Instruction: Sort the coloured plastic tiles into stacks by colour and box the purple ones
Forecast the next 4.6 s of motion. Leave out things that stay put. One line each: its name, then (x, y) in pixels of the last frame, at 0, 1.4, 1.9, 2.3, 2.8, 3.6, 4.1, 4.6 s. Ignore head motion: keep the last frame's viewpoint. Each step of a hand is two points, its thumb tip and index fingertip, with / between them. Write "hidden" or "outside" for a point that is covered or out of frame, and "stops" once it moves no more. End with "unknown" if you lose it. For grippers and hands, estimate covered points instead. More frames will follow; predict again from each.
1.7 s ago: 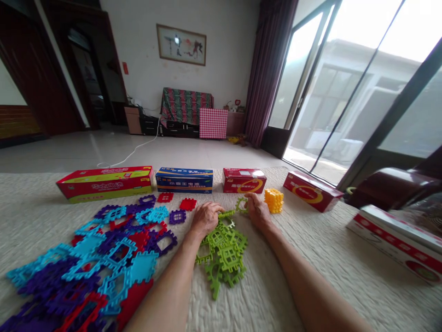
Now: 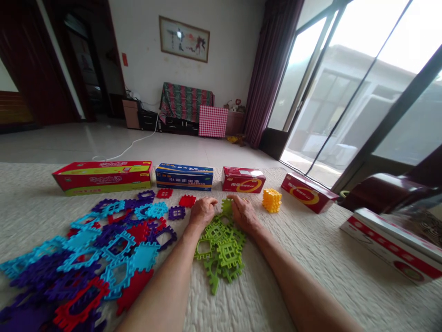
green plastic tile: (227, 207) (243, 203) stops
right hand: (233, 202)/(227, 198) (248, 210)/(240, 199) (245, 208)/(239, 199) (238, 207)/(242, 196) (241, 207)/(242, 197) (240, 207)/(241, 195) (238, 225)/(224, 212) (222, 226)/(219, 215)

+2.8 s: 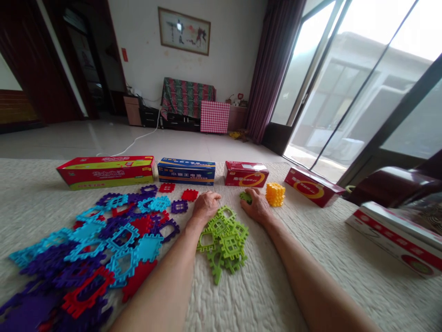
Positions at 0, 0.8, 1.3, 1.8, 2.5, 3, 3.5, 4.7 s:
green plastic tile: hidden hidden hidden hidden (235, 210) (232, 211) (249, 196) (251, 196)
right hand: (244, 201)/(245, 191) (243, 201)/(244, 190) (241, 219)/(227, 206) (225, 219)/(222, 209) (238, 216)/(229, 201) (230, 214)/(232, 206) (248, 201)/(249, 191) (249, 200)/(252, 189)

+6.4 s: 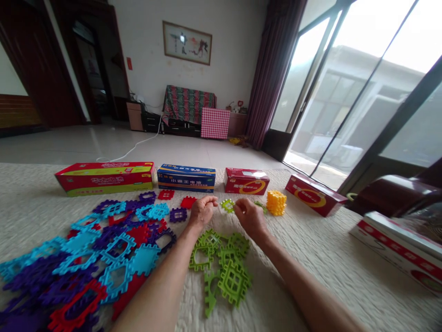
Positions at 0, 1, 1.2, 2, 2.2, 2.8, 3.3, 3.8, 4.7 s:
green plastic tile: (229, 206) (249, 197) (255, 201) (257, 205) stops
pile of green plastic tiles: (222, 265) (222, 265) (222, 265) (222, 265) (222, 265) (214, 268) (225, 231) (227, 225) (231, 231)
left hand: (211, 204)/(218, 200) (214, 206)/(219, 203) (213, 206)/(218, 203) (214, 206)/(219, 203) (214, 206)/(219, 202) (208, 229)/(218, 224) (219, 211)/(228, 209) (218, 205)/(224, 203) (221, 206)/(225, 204)
right hand: (236, 206)/(235, 208) (249, 204)/(250, 198) (257, 207)/(258, 202) (248, 212)/(243, 207) (240, 224)/(235, 222) (211, 314)/(216, 241) (226, 240)/(227, 214) (231, 225)/(234, 205) (244, 221)/(238, 218)

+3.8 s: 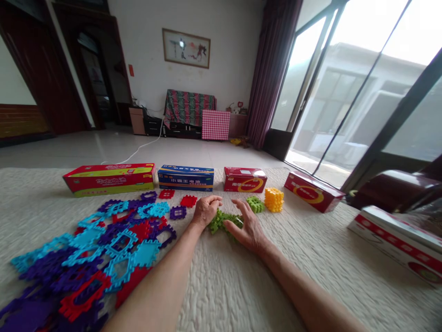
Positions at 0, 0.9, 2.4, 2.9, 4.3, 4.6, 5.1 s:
green plastic tile: hidden (244, 215) (255, 224) (254, 226) (253, 200) stops
green tile with round hole: hidden (240, 236) (249, 251) stops
right hand: (228, 220)/(231, 201) (241, 216)/(236, 214) (258, 233)/(248, 218) (254, 234)/(255, 226) (253, 206)/(253, 199) (235, 224)/(236, 215) (228, 233)/(229, 221)

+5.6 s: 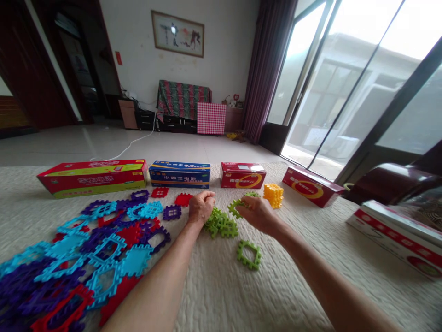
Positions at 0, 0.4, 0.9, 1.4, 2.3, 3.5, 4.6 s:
green plastic tile: (237, 207) (242, 218) (241, 220) (243, 221) (253, 195) stops
green plastic tile: hidden hidden hidden hidden (227, 227) (233, 225) (246, 204)
left hand: (210, 199)/(216, 196) (211, 199)/(216, 196) (211, 199)/(217, 197) (212, 200)/(217, 197) (213, 200)/(217, 197) (222, 205)/(228, 204) (214, 198)/(218, 196)
right hand: (239, 208)/(243, 215) (244, 224)/(241, 221) (242, 227)/(239, 217) (257, 228)/(238, 218) (253, 200)/(257, 197) (239, 235)/(231, 216) (249, 212)/(251, 210)

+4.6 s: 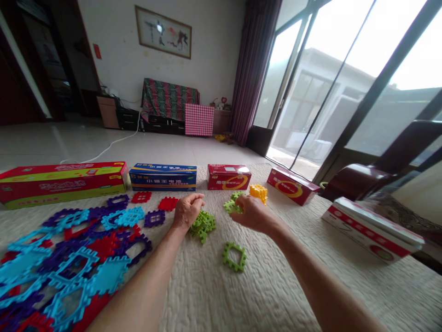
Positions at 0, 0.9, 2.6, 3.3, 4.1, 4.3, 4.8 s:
green plastic tile: (231, 206) (240, 195) (239, 196) (239, 196) (239, 196) (239, 196) hidden
green plastic tile: hidden (206, 222) (228, 223) (228, 217) (226, 222) (224, 221) (236, 196)
right hand: (234, 213)/(237, 211) (241, 198)/(243, 192) (231, 218)/(238, 226) (229, 226)/(228, 208) (223, 232)/(225, 209) (221, 227)/(228, 219) (235, 204)/(237, 197)

